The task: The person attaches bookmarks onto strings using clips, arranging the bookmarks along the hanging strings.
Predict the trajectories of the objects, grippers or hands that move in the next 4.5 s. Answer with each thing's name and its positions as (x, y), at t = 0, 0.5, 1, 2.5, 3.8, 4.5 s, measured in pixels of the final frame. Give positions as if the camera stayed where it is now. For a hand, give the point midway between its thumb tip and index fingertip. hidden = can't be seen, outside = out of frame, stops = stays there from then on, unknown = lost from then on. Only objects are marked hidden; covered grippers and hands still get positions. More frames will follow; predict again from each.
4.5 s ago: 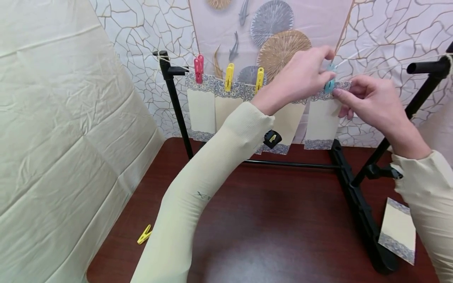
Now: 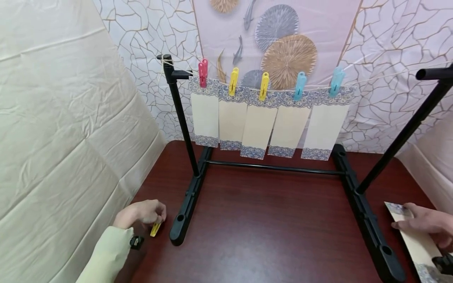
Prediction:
yellow clothespin: (156, 227) (170, 208) (191, 188) (249, 149) (328, 93) (365, 76)
cream bookmark with blue patterned ends: hidden hidden hidden (401, 175) (387, 134) (383, 126)
left hand: (166, 220) (181, 200) (200, 180) (256, 140) (332, 82) (370, 64)

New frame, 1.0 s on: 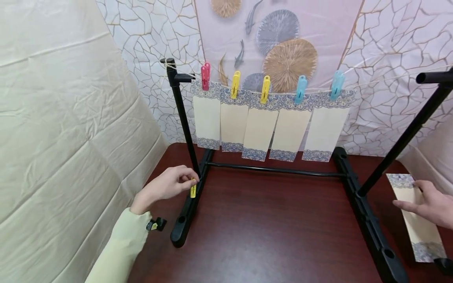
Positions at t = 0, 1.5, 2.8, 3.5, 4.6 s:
yellow clothespin: (193, 189) (249, 149) (322, 94) (359, 77) (383, 74)
cream bookmark with blue patterned ends: hidden (401, 177) (386, 136) (382, 127) (371, 118)
left hand: (202, 181) (257, 142) (332, 85) (370, 67) (390, 65)

